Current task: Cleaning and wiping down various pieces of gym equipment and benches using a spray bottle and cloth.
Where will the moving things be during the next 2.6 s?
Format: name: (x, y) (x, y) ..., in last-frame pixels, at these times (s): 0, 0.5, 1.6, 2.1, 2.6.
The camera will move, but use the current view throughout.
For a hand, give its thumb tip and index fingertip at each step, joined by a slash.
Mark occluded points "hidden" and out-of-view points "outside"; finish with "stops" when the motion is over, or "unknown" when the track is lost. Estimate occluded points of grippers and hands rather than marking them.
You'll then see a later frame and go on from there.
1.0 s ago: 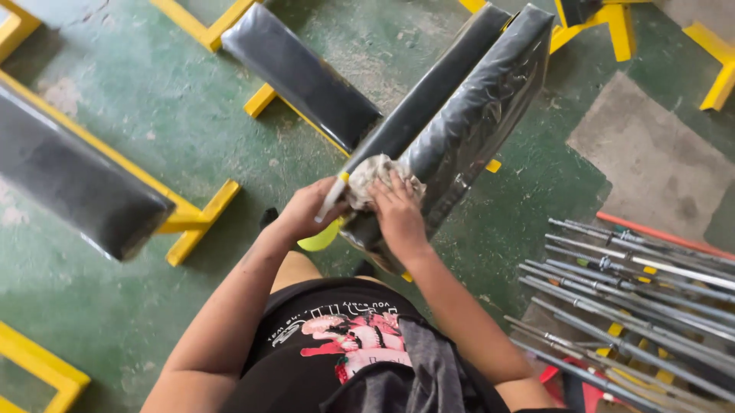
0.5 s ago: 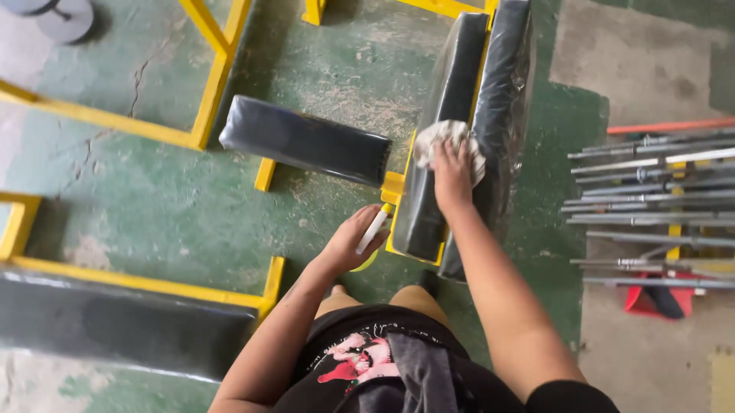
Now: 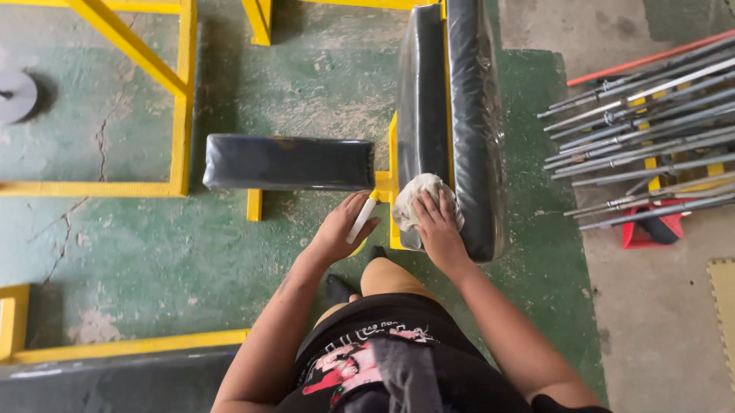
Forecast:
crumpled white cloth: (426, 202) (422, 135) (418, 23) (421, 131) (480, 216)
yellow spray bottle with white trigger head: (359, 227) (363, 200) (370, 124) (370, 137) (401, 190)
left hand: (379, 222)/(375, 198) (381, 197)/(379, 176) (380, 126)/(386, 106) (377, 142)/(394, 121) (414, 195)/(434, 188)
right hand: (418, 228)/(414, 201) (415, 157)/(415, 129) (399, 38)/(397, 36) (408, 148)/(406, 134) (448, 228)/(476, 206)

